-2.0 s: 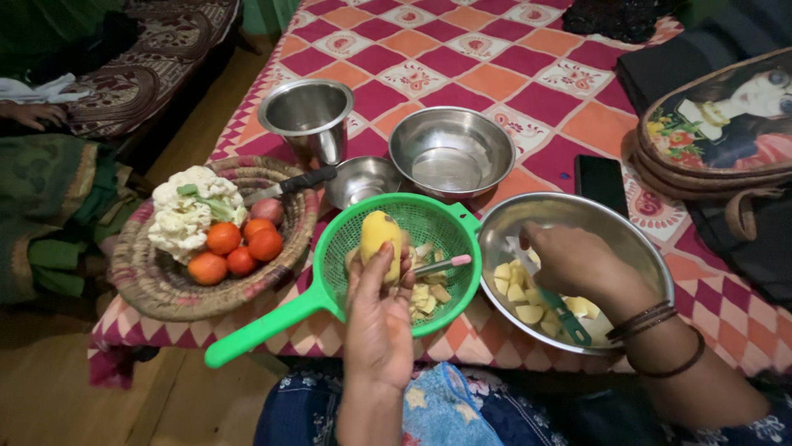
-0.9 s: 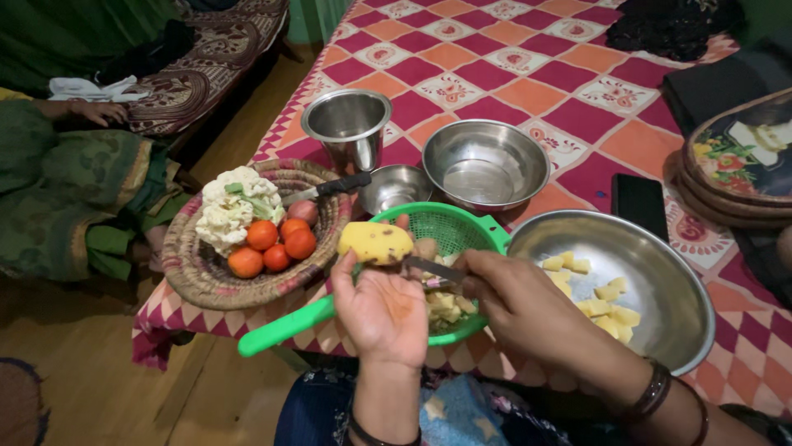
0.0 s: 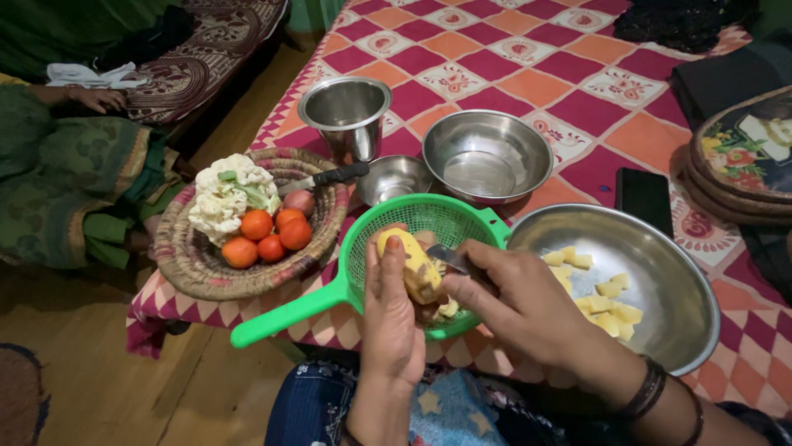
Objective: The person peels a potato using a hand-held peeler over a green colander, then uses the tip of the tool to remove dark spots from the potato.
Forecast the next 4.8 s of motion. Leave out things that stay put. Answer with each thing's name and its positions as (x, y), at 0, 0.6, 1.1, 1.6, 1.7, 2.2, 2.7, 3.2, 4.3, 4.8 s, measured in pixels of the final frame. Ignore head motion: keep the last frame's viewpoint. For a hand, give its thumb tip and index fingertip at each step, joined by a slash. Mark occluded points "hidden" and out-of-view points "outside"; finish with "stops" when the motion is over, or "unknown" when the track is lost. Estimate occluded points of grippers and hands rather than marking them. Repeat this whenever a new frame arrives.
peeled yellow potato: (411, 264) (416, 262) (406, 258) (386, 258) (389, 257) (411, 255) (413, 256) (418, 260) (384, 251) (401, 258)
small knife with teal handle: (453, 260) (447, 266) (454, 266) (451, 262) (460, 259) (469, 255) (471, 259) (478, 260) (480, 243) (467, 236)
left hand: (388, 245)/(401, 228) (393, 248)/(407, 229) (406, 249)/(400, 228) (365, 240)/(367, 223) (377, 248)/(368, 223) (434, 276)/(386, 228) (440, 274)/(390, 230) (454, 277)/(392, 242) (411, 246)/(361, 240) (422, 270)/(379, 259)
right hand: (449, 282)/(468, 283) (439, 301)/(462, 277) (448, 288)/(475, 296) (452, 268)/(467, 267) (453, 277)/(484, 270) (453, 292)/(497, 274) (458, 286)/(498, 284) (472, 274)/(485, 288) (470, 262)/(496, 268) (460, 264)/(493, 257)

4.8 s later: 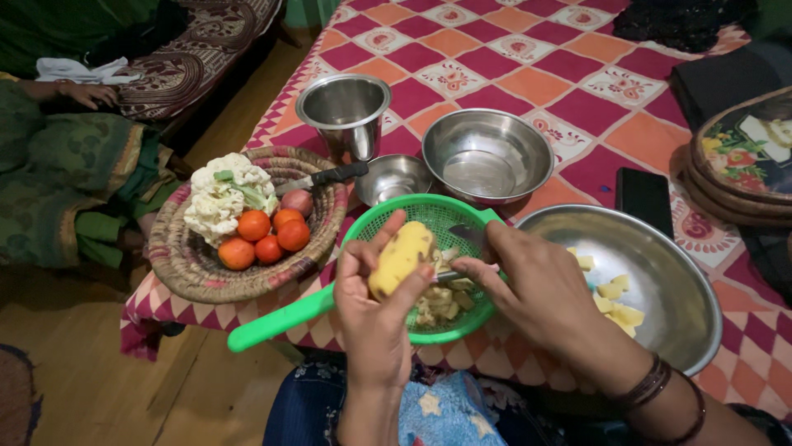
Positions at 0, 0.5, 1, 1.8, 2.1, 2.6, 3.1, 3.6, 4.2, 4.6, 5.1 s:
peeled yellow potato: (401, 259) (435, 265) (433, 264) (406, 255) (440, 255) (438, 256) (440, 257) (455, 256) (393, 254) (440, 260) (444, 267)
small knife with teal handle: (468, 235) (470, 237) (463, 244) (465, 239) (467, 235) (461, 240) (464, 242) (470, 246) (466, 241) (465, 248) (466, 264)
left hand: (422, 271)/(379, 260) (461, 283)/(424, 254) (463, 286)/(421, 258) (401, 253)/(399, 223) (438, 259)/(439, 214) (445, 265)/(433, 215) (468, 280)/(431, 215) (449, 262)/(446, 216) (379, 248)/(377, 212) (439, 268)/(422, 215) (444, 280)/(429, 221)
right hand: (461, 264)/(494, 257) (464, 267)/(499, 252) (468, 264)/(475, 274) (461, 260)/(490, 261) (464, 262)/(493, 254) (465, 263)/(483, 260) (470, 259)/(464, 283) (476, 256)/(471, 248) (455, 264)/(492, 265) (460, 274)/(483, 263) (464, 283)/(469, 273)

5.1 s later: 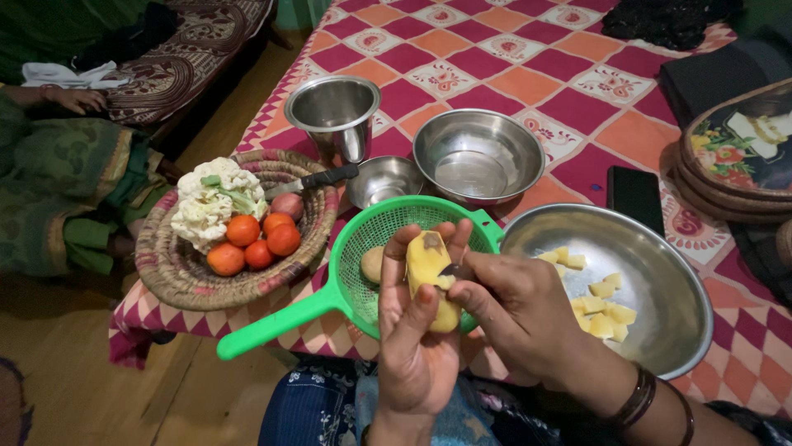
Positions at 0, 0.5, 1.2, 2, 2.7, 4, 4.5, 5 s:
peeled yellow potato: (431, 275) (378, 265) (405, 275) (411, 276) (403, 275) (416, 271) (419, 269) (384, 268)
small knife with teal handle: (454, 270) (458, 265) (439, 261) (447, 273) (449, 279) (452, 270) (451, 276) (443, 256)
left hand: (430, 289)/(415, 228) (392, 257)/(366, 223) (404, 274)/(393, 226) (421, 286)/(402, 223) (432, 293)/(387, 239) (402, 282)/(391, 260) (385, 275)/(388, 252) (379, 271)/(367, 243)
right hand: (451, 290)/(457, 279) (449, 278)/(473, 290) (436, 295)/(469, 284) (446, 293)/(466, 300) (446, 298)/(460, 298) (443, 291)/(463, 292) (433, 296)/(453, 292) (435, 281)/(470, 276)

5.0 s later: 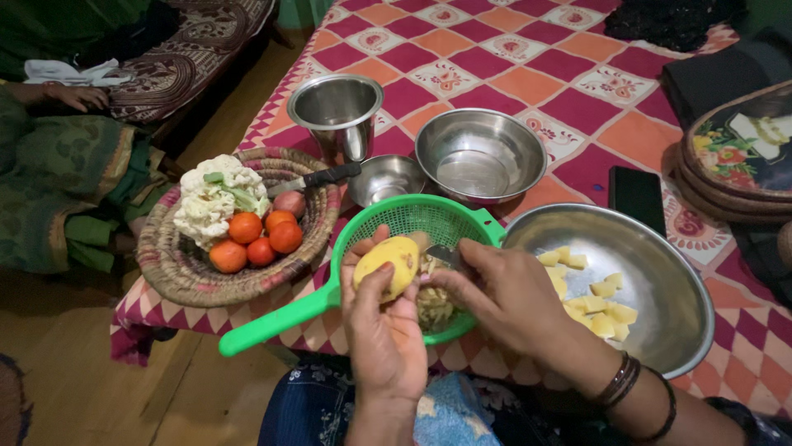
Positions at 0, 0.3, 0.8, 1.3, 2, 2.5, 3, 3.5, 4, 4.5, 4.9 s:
peeled yellow potato: (386, 265) (408, 266) (409, 269) (409, 266) (395, 269) (406, 274) (406, 272) (374, 265) (402, 271) stops
small knife with teal handle: (444, 254) (450, 254) (452, 262) (451, 262) (442, 258) (444, 274) (454, 271) (439, 248) (444, 258) (441, 268) (445, 275)
left hand: (381, 267)/(369, 240) (407, 270)/(393, 241) (408, 274)/(391, 246) (419, 279)/(389, 251) (397, 275)/(374, 251) (403, 277)/(382, 254) (432, 279)/(403, 264) (367, 270)/(349, 249) (391, 277)/(375, 253) (395, 283)/(373, 257) (399, 286)/(372, 261)
right hand: (436, 278)/(471, 274) (432, 293)/(476, 274) (432, 299)/(481, 284) (445, 280)/(460, 285) (434, 287)/(464, 268) (432, 297)/(456, 283) (445, 284)/(464, 285) (450, 270)/(466, 262) (427, 298)/(466, 274) (430, 298)/(471, 289) (437, 293)/(448, 303)

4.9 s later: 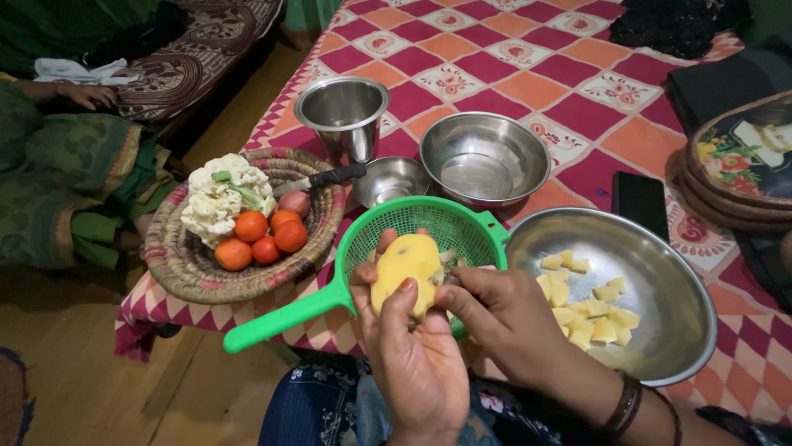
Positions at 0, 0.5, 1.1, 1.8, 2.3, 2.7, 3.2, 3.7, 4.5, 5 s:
peeled yellow potato: (407, 274) (363, 268) (396, 255) (416, 278) (426, 283) (426, 274) (387, 271) (412, 284) (419, 293) (425, 293)
small knife with teal handle: (449, 278) (449, 264) (455, 250) (449, 256) (452, 272) (449, 271) (452, 263) (451, 262) (449, 276) (457, 281)
left hand: (404, 287)/(377, 262) (342, 271)/(332, 257) (367, 263)/(386, 237) (408, 266)/(400, 237) (409, 265)/(410, 237) (414, 257)/(415, 231) (377, 254)/(372, 232) (406, 265)/(402, 241) (417, 275)/(416, 248) (424, 275)/(423, 245)
right hand: (442, 295)/(452, 305) (445, 279)/(475, 280) (459, 263)/(480, 270) (462, 270)/(460, 259) (446, 288)/(468, 280) (447, 284)/(435, 285) (447, 275)/(468, 271) (441, 281)/(467, 276) (444, 293)/(439, 259) (451, 293)/(469, 296)

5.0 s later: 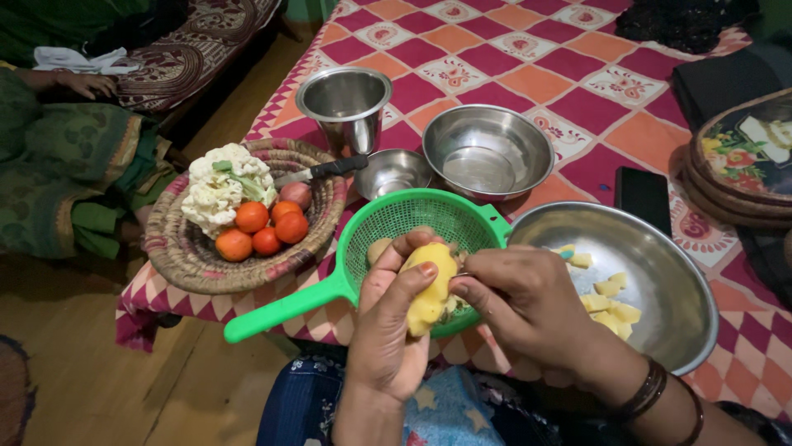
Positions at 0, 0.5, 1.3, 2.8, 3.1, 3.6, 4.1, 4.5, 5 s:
peeled yellow potato: (428, 286) (416, 279) (426, 284) (407, 259) (419, 259) (422, 267) (421, 270) (417, 272) (441, 263)
small knife with teal handle: (460, 274) (459, 263) (455, 274) (469, 233) (466, 235) (468, 247) (468, 243) (464, 256) (479, 247)
left hand: (427, 267)/(427, 237) (407, 259)/(405, 234) (423, 276)/(414, 244) (418, 266)/(404, 234) (430, 272)/(421, 229) (448, 277)/(422, 243) (457, 280)/(437, 240) (450, 282)/(432, 247) (462, 289)/(426, 208)
right hand: (454, 286)/(473, 289) (453, 279)/(472, 276) (452, 288)/(446, 256) (467, 246)/(483, 248) (461, 259)/(483, 258) (462, 268)/(484, 262) (466, 273)/(488, 258) (462, 276)/(477, 266) (481, 258)/(479, 254)

